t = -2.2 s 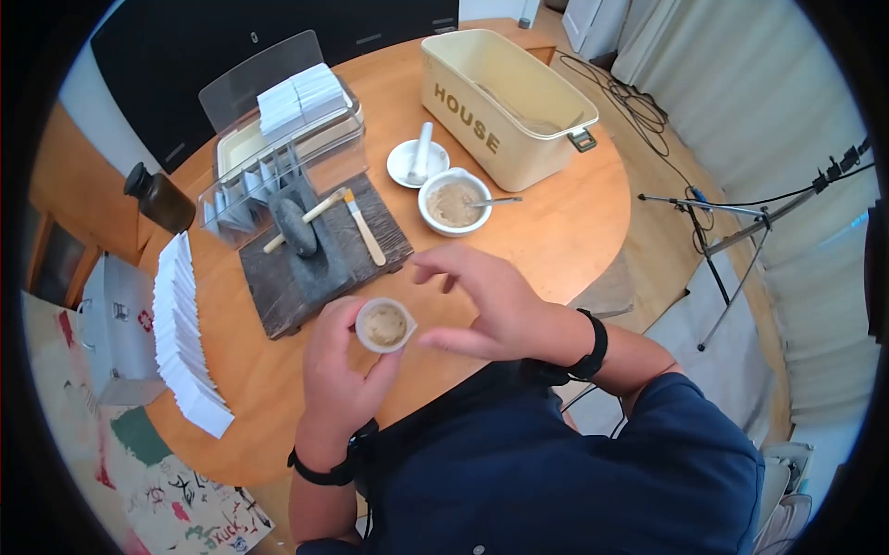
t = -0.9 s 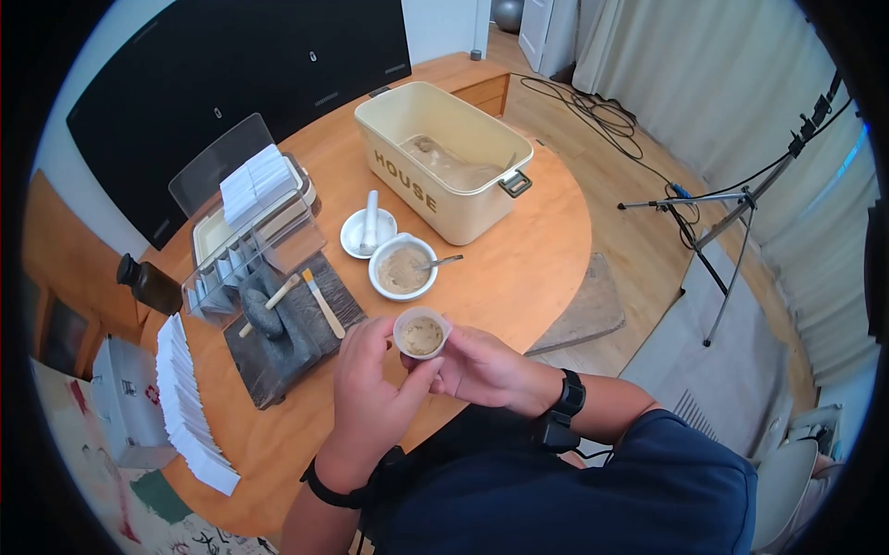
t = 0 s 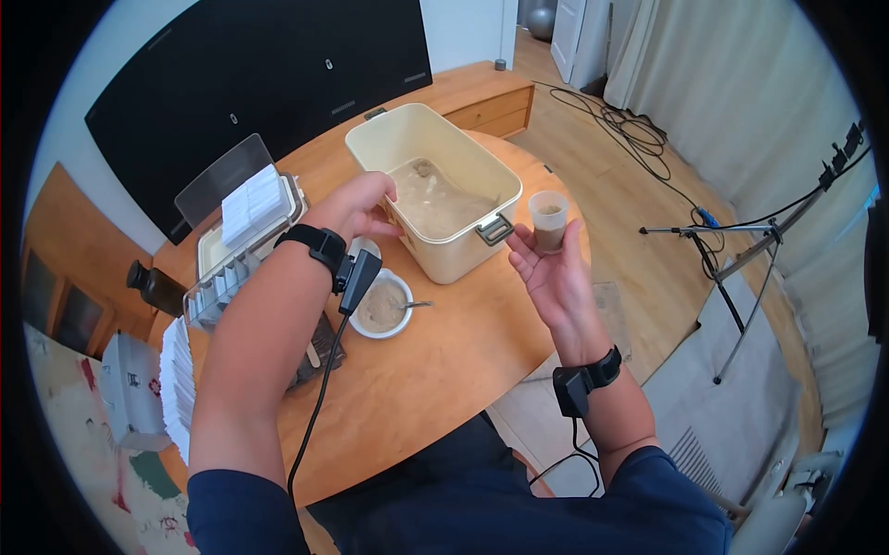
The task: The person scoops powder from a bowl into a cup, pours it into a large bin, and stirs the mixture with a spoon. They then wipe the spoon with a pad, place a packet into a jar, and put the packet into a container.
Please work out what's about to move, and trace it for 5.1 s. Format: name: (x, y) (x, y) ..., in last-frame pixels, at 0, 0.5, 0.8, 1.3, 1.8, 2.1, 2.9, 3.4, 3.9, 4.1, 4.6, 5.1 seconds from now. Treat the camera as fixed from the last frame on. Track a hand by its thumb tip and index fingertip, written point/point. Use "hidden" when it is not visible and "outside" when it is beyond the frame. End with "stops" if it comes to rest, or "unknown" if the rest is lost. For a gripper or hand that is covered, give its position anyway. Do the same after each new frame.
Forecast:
small translucent plastic cup: (549, 222) (677, 205) (758, 384) (502, 513) (422, 382) (396, 322) (271, 456) (279, 469) (262, 470) (249, 467) (257, 467) (270, 473)
large cream plastic bin: (435, 191) (470, 176) (388, 402) (303, 526) (292, 468) (273, 469) (258, 460) (264, 462) stops
left hand: (397, 191)/(393, 187) (403, 164)/(410, 143) (293, 440)/(310, 367) outside/(301, 535) (302, 520)/(298, 496) (245, 541)/(225, 517) (274, 523)/(210, 469) (280, 525)/(217, 477) (279, 525)/(213, 479) (277, 524)/(212, 478) (281, 527)/(217, 477) (284, 528)/(217, 479)
right hand: (578, 220)/(531, 217) (717, 209)/(661, 224) (766, 377)/(694, 375) (535, 485)/(437, 513) (445, 354)/(383, 388) (426, 290)/(370, 331) (258, 455)/(269, 433) (275, 479)/(280, 456) (279, 477)/(247, 463) (267, 474)/(232, 460) (242, 465)/(256, 446) (265, 484)/(276, 468)

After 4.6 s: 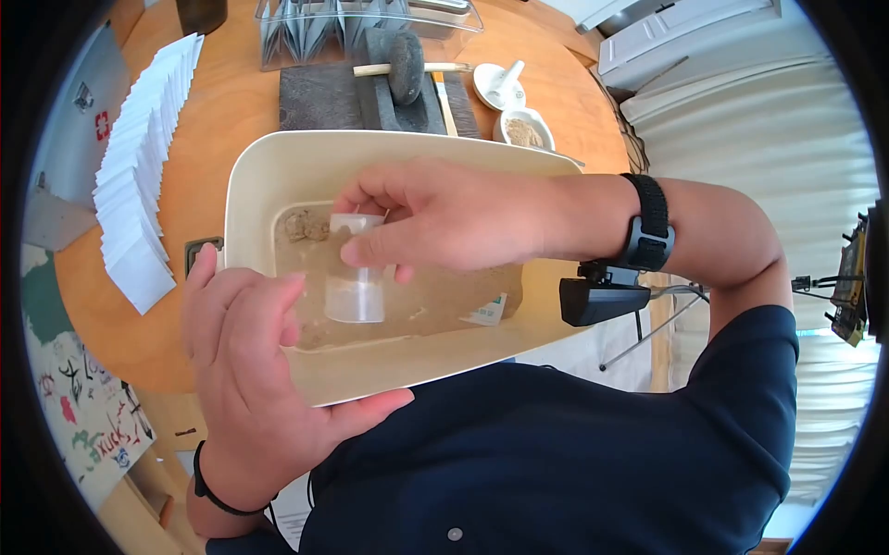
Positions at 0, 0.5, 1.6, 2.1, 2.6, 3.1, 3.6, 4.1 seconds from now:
small translucent plastic cup: (356, 269) (354, 287) (372, 284) (366, 265) (374, 239) (375, 299) (382, 303) (381, 238)
large cream plastic bin: (400, 266) (399, 262) (407, 260) (409, 253) (411, 253) (409, 257) (408, 261) (417, 256)
right hand: (347, 257)/(347, 232) (354, 308)/(348, 281) (395, 274)/(362, 246) (380, 303)/(338, 240) (386, 280)/(344, 221) (410, 334)/(374, 315) (413, 331)/(363, 317) (412, 175)/(358, 198)

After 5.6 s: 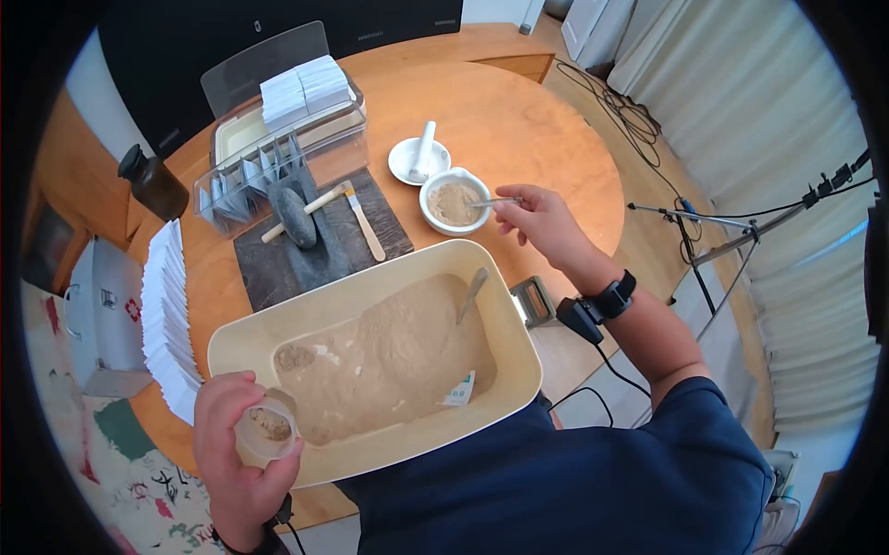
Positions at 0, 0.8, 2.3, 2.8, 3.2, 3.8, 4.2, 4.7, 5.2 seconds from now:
small translucent plastic cup: (268, 427) (270, 419) (299, 416) (290, 417) (277, 403) (279, 414) (280, 422) stops
thin metal spoon: (495, 203) (489, 199) hidden hidden (277, 403) (289, 438) (290, 438) (280, 438) (267, 448)
left hand: (290, 450)/(257, 399) (287, 441)/(260, 387) (318, 429)/(281, 380) (312, 429)/(272, 381) (304, 423)/(257, 366) (306, 433)/(259, 369) (311, 440)/(265, 377) (314, 443)/(261, 372) (316, 450)/(257, 375)
right hand: (497, 204)/(495, 197) (512, 205)/(502, 198) (365, 416)/(315, 419) (355, 411)/(307, 413) (378, 414)/(316, 408) (360, 438)/(327, 445) (368, 434)/(344, 443) (358, 431)/(323, 444) (355, 408)/(302, 430)

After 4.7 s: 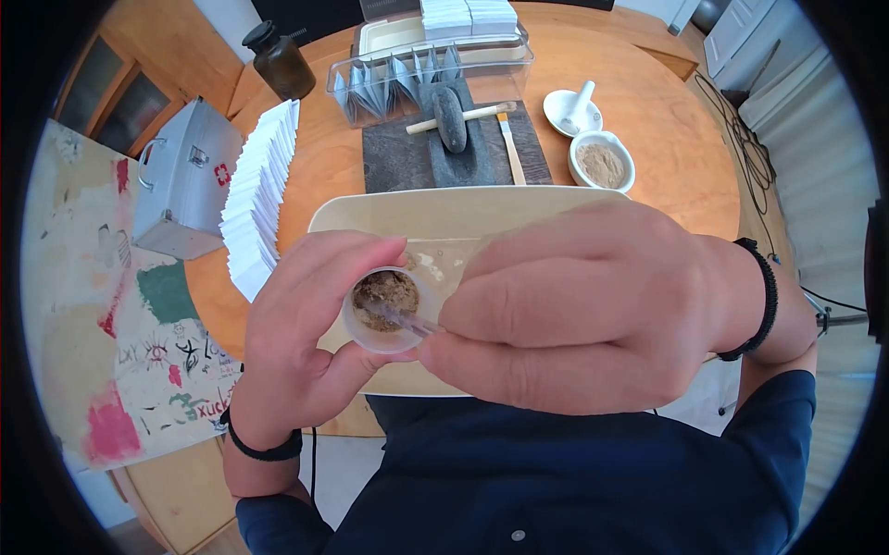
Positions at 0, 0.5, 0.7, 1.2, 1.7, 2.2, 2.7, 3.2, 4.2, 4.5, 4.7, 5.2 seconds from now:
small translucent plastic cup: (389, 307) (385, 313) (381, 305) (389, 299) (381, 294) (370, 289) (368, 287) (361, 289) (359, 284) (347, 279) (346, 281) (351, 265)
thin metal spoon: (414, 323) (408, 329) (402, 317) (389, 291) (401, 280) hidden hidden hidden hidden (372, 304) (370, 308) (386, 253)
left hand: (418, 347)/(399, 245) (416, 356)/(392, 247) (420, 346)/(400, 246) (409, 335)/(366, 245) (395, 335)/(364, 256) (397, 333)/(379, 246) (380, 315)/(355, 240) (379, 320)/(363, 245) (370, 307)/(353, 244) (364, 305)/(333, 237) (360, 308)/(327, 237) (348, 309)/(328, 219)
right hand: (504, 341)/(465, 344) (524, 310)/(465, 317) (482, 340)/(415, 343) (479, 290)/(415, 284) (532, 241)/(448, 247) (439, 298)/(398, 309) (429, 282)/(397, 267) (395, 291)/(376, 295) (441, 280)/(396, 288) (453, 317)/(422, 307) (445, 321)/(420, 311) (442, 231)/(424, 236)

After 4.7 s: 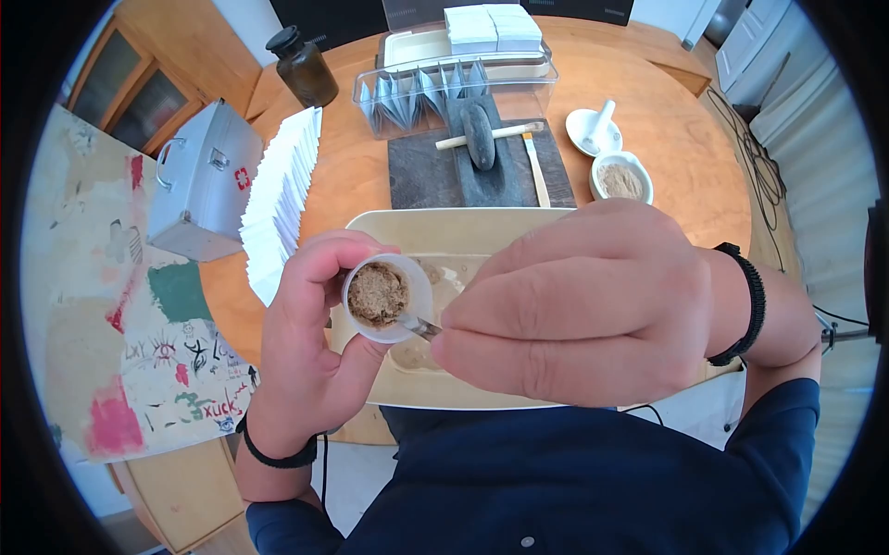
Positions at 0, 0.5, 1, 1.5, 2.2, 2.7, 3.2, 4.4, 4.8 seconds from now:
small translucent plastic cup: (385, 297) (388, 280) (399, 281) (398, 276) (408, 289) (415, 284) (420, 286) (384, 306) (384, 306)
thin metal spoon: (421, 327) (440, 274) (475, 227) (461, 255) (443, 257) (453, 261) (457, 260) hidden (465, 285)
left hand: (396, 323)/(368, 253) (383, 323)/(369, 235) (397, 324)/(377, 246) (401, 319)/(390, 236) (412, 334)/(404, 258) (403, 328)/(412, 250) (411, 329)/(424, 253) (347, 332)/(380, 279) (345, 332)/(376, 274)
right hand: (492, 341)/(471, 331) (494, 256)/(478, 260) (542, 174)/(514, 171) (526, 236)/(500, 218) (495, 242)/(505, 236) (524, 257)/(512, 245) (536, 263)/(514, 249) (518, 289)/(513, 282) (554, 279)/(531, 264)

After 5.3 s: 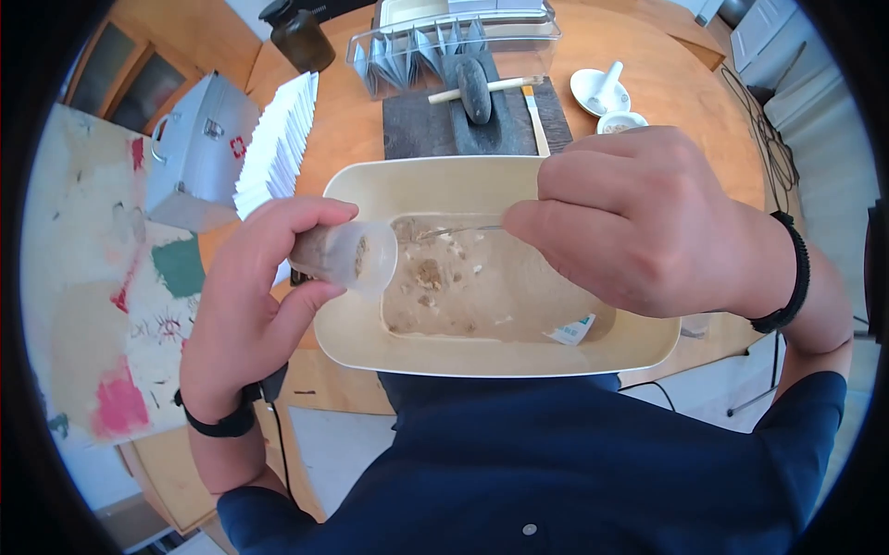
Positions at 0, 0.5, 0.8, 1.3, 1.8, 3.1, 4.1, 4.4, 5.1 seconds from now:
small translucent plastic cup: (346, 255) (352, 244) (370, 252) (377, 268) (365, 269) (326, 235) (376, 256) (375, 256) (368, 250)
thin metal spoon: (469, 229) (420, 236) (407, 230) (408, 243) (404, 259) (441, 207) (419, 243) (418, 248) (398, 259)
left hand: (328, 292)/(339, 227) (342, 270)/(343, 193) (343, 273)/(370, 207) (347, 284)/(371, 226) (319, 279)/(360, 231) (327, 265)/(328, 193) (357, 289)/(365, 211) (357, 287)/(362, 214) (357, 283)/(350, 213)
right hand: (578, 226)/(545, 211) (549, 268)/(507, 225) (512, 262)/(503, 241) (504, 249)/(477, 239) (502, 254)/(469, 251) (570, 244)/(519, 196) (539, 284)/(537, 271) (529, 289)/(542, 285) (524, 304)/(510, 285)

